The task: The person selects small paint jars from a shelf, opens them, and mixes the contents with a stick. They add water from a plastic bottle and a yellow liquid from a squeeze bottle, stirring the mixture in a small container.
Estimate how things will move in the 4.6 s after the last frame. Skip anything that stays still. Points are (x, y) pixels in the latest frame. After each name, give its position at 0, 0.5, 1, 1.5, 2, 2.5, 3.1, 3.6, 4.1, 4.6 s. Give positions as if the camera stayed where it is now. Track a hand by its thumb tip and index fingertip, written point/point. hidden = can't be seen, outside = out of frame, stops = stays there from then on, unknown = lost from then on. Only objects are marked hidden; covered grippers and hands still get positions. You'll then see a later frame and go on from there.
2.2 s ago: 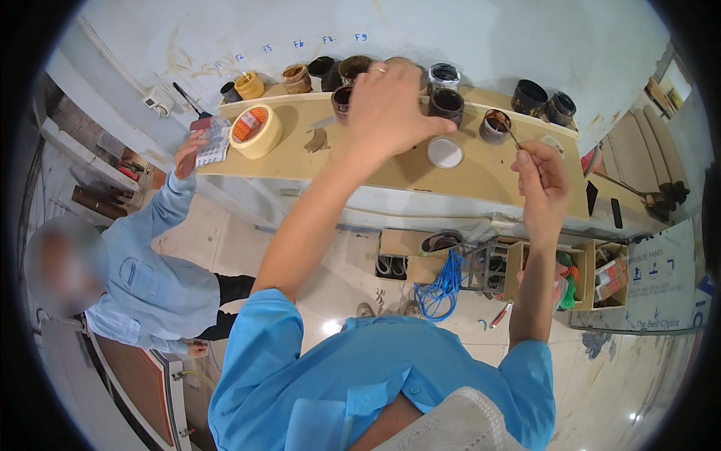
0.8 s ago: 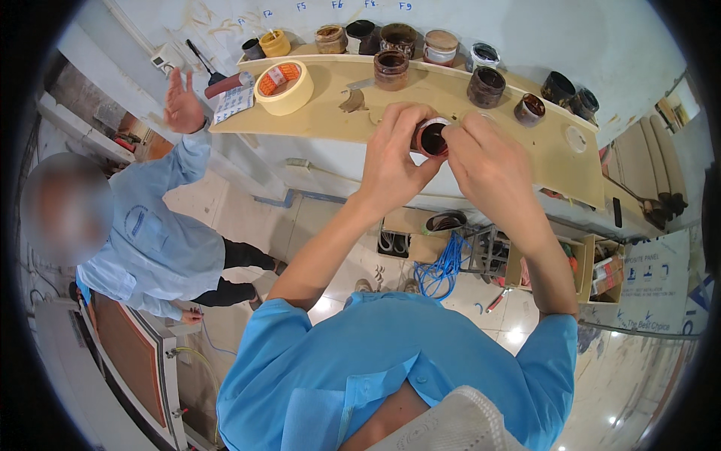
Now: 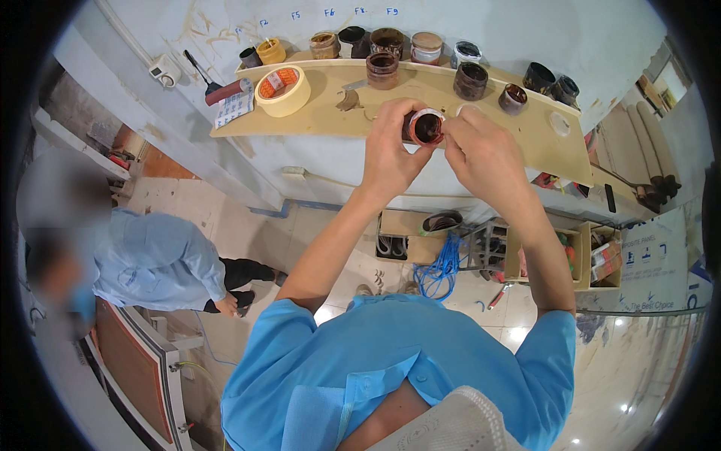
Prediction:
small jar of dark brown paint: (424, 127) (421, 127) (420, 130) (442, 149) (434, 191) (435, 203) (464, 230) (555, 332) (545, 386) (591, 417)
small metal spatula: (436, 132) (433, 131) (432, 136) (450, 155) (437, 200) (436, 215) (469, 245) (562, 346) (584, 402) (590, 425)
left hand: (435, 142)/(423, 106) (432, 140)/(416, 109) (436, 138)/(412, 112) (458, 165)/(430, 128) (446, 212)/(426, 163) (445, 228)/(427, 172) (470, 256)/(464, 202) (547, 347)/(566, 318) (538, 395)/(554, 378) (586, 423)/(595, 414)
right hand: (450, 143)/(450, 136) (443, 146)/(447, 138) (441, 149)/(445, 146) (459, 170)/(462, 166) (446, 211)/(446, 203) (442, 229)/(445, 223) (476, 257)/(479, 251) (560, 354)/(564, 354) (544, 401)/(547, 398) (548, 450)/(546, 449)

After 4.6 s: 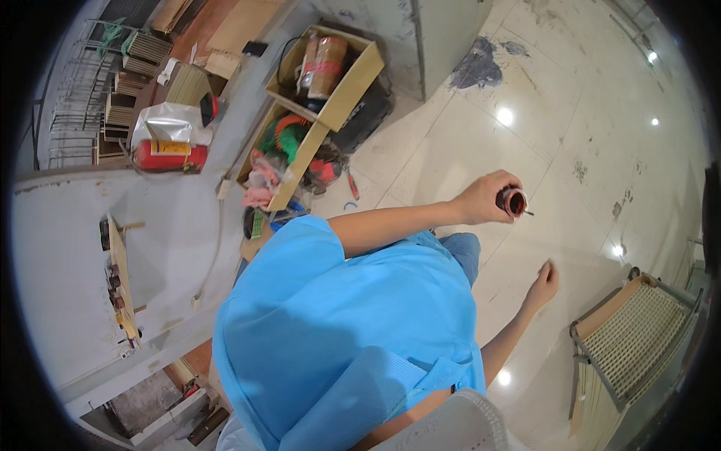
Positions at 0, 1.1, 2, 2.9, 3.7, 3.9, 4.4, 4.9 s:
small jar of dark brown paint: (511, 202) (605, 25) outside outside outside stops
small metal spatula: (527, 212) (609, 30) outside outside outside outside outside hidden
left hand: (509, 220)/(515, 190) (609, 38)/(601, 24) outside outside outside stops
right hand: (544, 264)/(544, 262) (600, 142)/(599, 145) outside/(589, 2) outside outside outside outside outside

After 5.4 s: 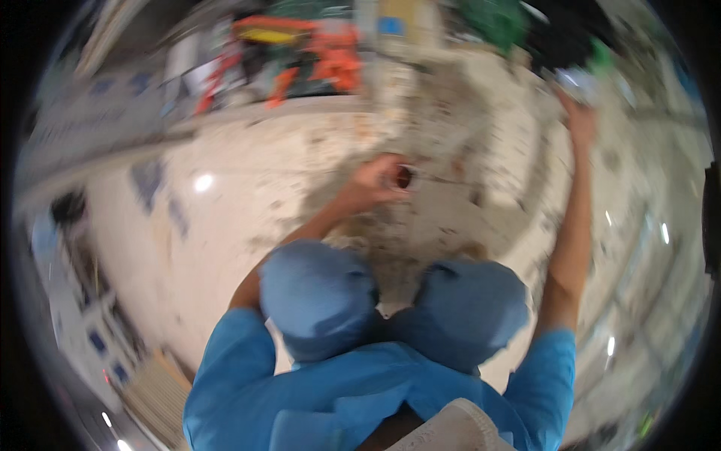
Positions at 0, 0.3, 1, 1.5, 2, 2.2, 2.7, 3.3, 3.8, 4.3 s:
small jar of dark brown paint: (401, 176) (395, 160) (387, 162) stops
clear plastic bottle with white cap: (569, 88) (561, 106) (523, 83) (524, 81) hidden hidden hidden hidden hidden hidden
clear plastic bottle with blue cap: (394, 41) (394, 41) (394, 41) (398, 45) (425, 39) (390, 61) (381, 82) (342, 65) (414, 64) (425, 87)
left hand: (406, 198)/(407, 163) (403, 176)/(397, 147) (367, 132)/(369, 114) (395, 35)/(393, 19) (387, 21)/outside (350, 39)/(341, 11) (341, 76)/(329, 38) outside outside (444, 74)/(424, 34)
right hand: (558, 93)/(574, 101) (556, 97)/(576, 95) (514, 80)/(545, 72) (534, 78)/(550, 73) unknown

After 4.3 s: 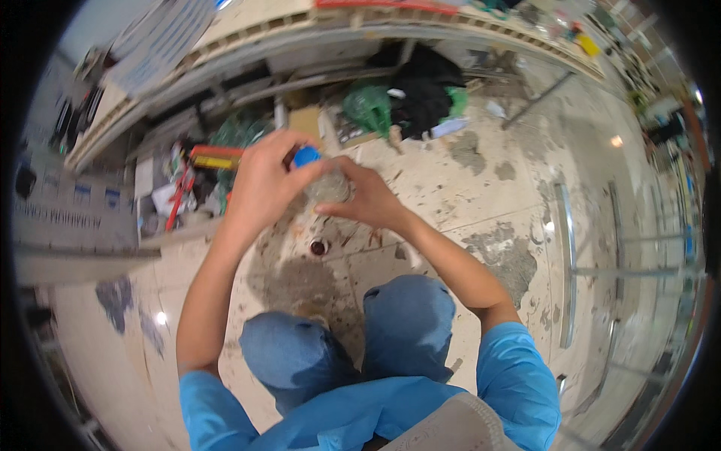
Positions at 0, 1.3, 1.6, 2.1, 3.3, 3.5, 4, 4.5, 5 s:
clear plastic bottle with white cap: hidden (576, 1) (576, 1) (576, 1) (575, 14) (576, 43) (528, 219) (534, 217) (577, 101)
clear plastic bottle with blue cap: (322, 178) (456, 178) stops
water bottle with blue-green label: (534, 7) (534, 7) outside (540, 48) (567, 0) (567, 0) hidden hidden hidden
left hand: (325, 165)/(311, 145) (498, 381)/(499, 382) (472, 402)/(481, 396) (459, 389)/(484, 379) (474, 297)/(482, 284) (463, 294)/(477, 276) (452, 308)/(469, 280) (453, 307)/(470, 280) (457, 302)/(469, 279)
right hand: (322, 208)/(333, 159) outside outside (558, 41)/(538, 22) outside/(581, 4) (565, 34)/(591, 34) (498, 225)/(548, 175) (509, 216)/(568, 167) (594, 81)/(604, 75)

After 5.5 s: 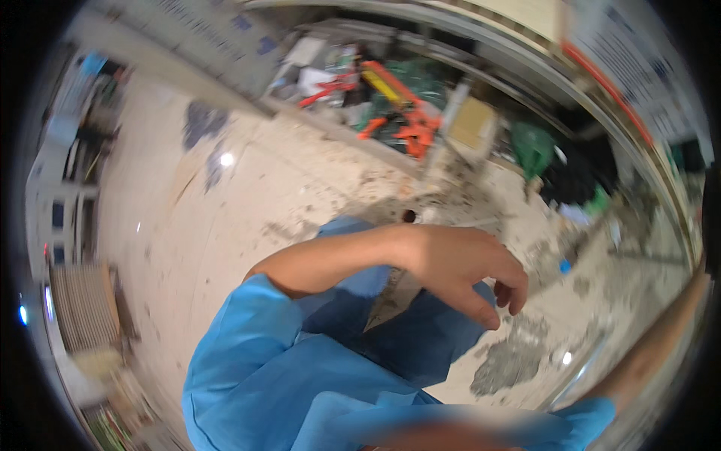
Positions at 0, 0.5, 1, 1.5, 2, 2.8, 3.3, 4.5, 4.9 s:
small plastic bottle with worn white label: hidden (287, 91) (277, 86) (373, 164) (443, 258) (408, 255) stops
left hand: (490, 325)/(507, 308) (298, 94)/(285, 81) (273, 74)/(266, 68) (385, 106)/(374, 103) (400, 212)/(401, 199) (378, 265)/(378, 266) stops

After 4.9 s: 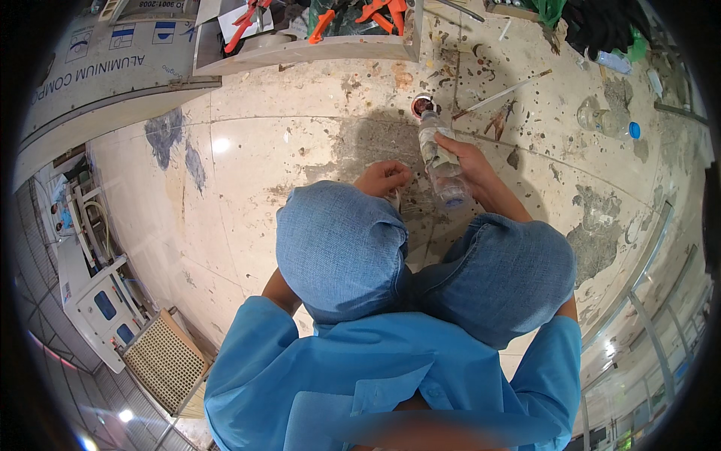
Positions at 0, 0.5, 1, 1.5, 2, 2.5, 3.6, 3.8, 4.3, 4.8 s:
small plastic bottle with worn white label: (443, 159) (442, 159) (442, 159) (442, 160) (442, 160) (439, 160) (160, 60) (194, 41) (224, 44) (224, 44)
left hand: (409, 176)/(408, 176) (408, 175)/(408, 176) (409, 176)/(409, 177) (409, 176)/(409, 177) (409, 175)/(410, 177) (413, 159)/(416, 163) (173, 50)/(170, 55) (197, 40)/(192, 40) (222, 69)/(210, 66) (428, 128)/(419, 94)
right hand: (437, 135)/(428, 149) (438, 134)/(427, 148) (437, 135)/(426, 149) (437, 136)/(427, 151) (436, 136)/(427, 152) (434, 144)/(428, 150) (478, 145)/(474, 143) (514, 128)/(514, 125) (502, 107)/(499, 98) (502, 112)/(500, 99)

